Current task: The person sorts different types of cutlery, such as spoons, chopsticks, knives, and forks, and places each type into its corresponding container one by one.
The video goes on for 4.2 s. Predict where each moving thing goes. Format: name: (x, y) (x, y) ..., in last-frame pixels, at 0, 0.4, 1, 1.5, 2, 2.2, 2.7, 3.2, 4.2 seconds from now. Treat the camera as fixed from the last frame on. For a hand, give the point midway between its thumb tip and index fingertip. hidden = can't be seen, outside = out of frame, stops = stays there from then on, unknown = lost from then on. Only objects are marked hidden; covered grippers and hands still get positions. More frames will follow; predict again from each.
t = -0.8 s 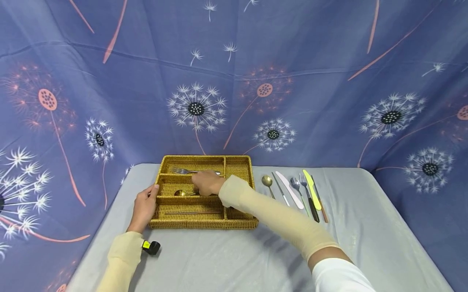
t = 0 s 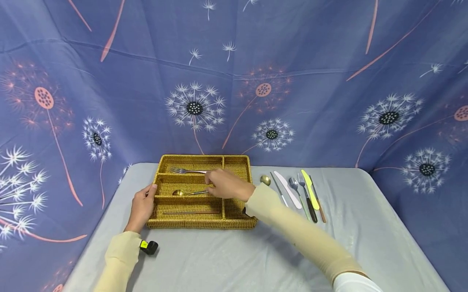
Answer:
right hand: (210, 189) (233, 198) (271, 215) (301, 217) (323, 206) (326, 200) (326, 194) (325, 198) (326, 204)

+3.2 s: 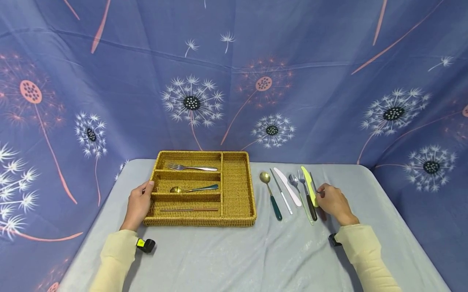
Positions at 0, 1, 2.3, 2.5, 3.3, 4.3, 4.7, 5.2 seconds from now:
brown and silver chopsticks: (318, 196) (319, 200) (326, 208) (328, 211) (316, 210) (257, 194) (232, 198) (217, 201)
right hand: (326, 196) (327, 202) (333, 215) (335, 217) (319, 209) (263, 197) (239, 200) (228, 204)

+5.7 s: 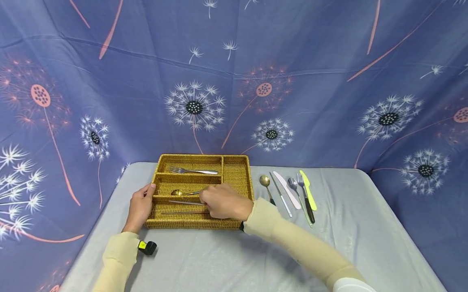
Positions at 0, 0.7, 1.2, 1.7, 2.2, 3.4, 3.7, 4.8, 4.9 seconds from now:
brown and silver chopsticks: (204, 204) (195, 209) (189, 211) stops
right hand: (218, 206) (208, 209) (200, 211) (201, 210) (210, 208) (272, 222) (286, 222) (317, 188) (316, 187)

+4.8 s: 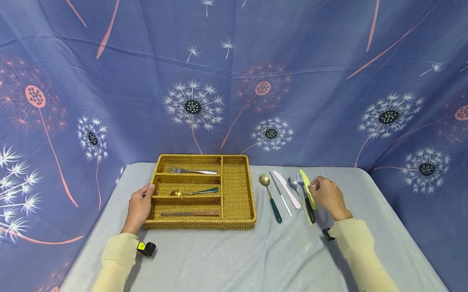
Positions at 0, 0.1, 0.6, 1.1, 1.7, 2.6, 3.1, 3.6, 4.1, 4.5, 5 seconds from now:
yellow knife: (308, 190) (308, 190) (308, 189) (309, 190) (308, 190) (313, 191) (315, 196) (320, 202) (320, 205) (316, 206) (305, 204)
right hand: (317, 187) (316, 186) (316, 195) (317, 196) (316, 197) (318, 200) (321, 204) (326, 208) (326, 212) (322, 213) (311, 211)

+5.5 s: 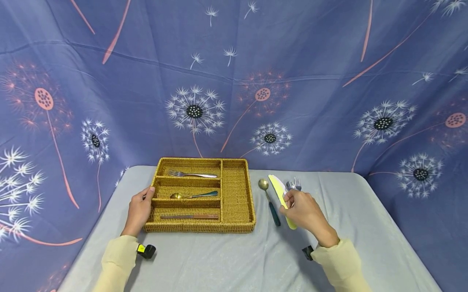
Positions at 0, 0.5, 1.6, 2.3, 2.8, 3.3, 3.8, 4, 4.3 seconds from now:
yellow knife: (282, 200) (265, 194) (238, 192) (232, 200) stops
right hand: (288, 208) (271, 200) (244, 200) (243, 200) (242, 199) (252, 203) (273, 219) (281, 224) (295, 227)

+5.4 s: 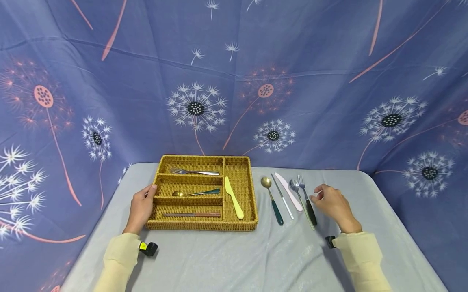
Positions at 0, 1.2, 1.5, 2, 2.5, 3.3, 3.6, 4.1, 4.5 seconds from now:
fork with black handle: (307, 200) (308, 201) (312, 206) (316, 211) (321, 219) (319, 231) (316, 226) (293, 204) (267, 190)
right hand: (319, 197) (316, 206) (319, 210) (324, 216) (329, 224) (325, 238) (323, 232) (299, 211) (272, 194)

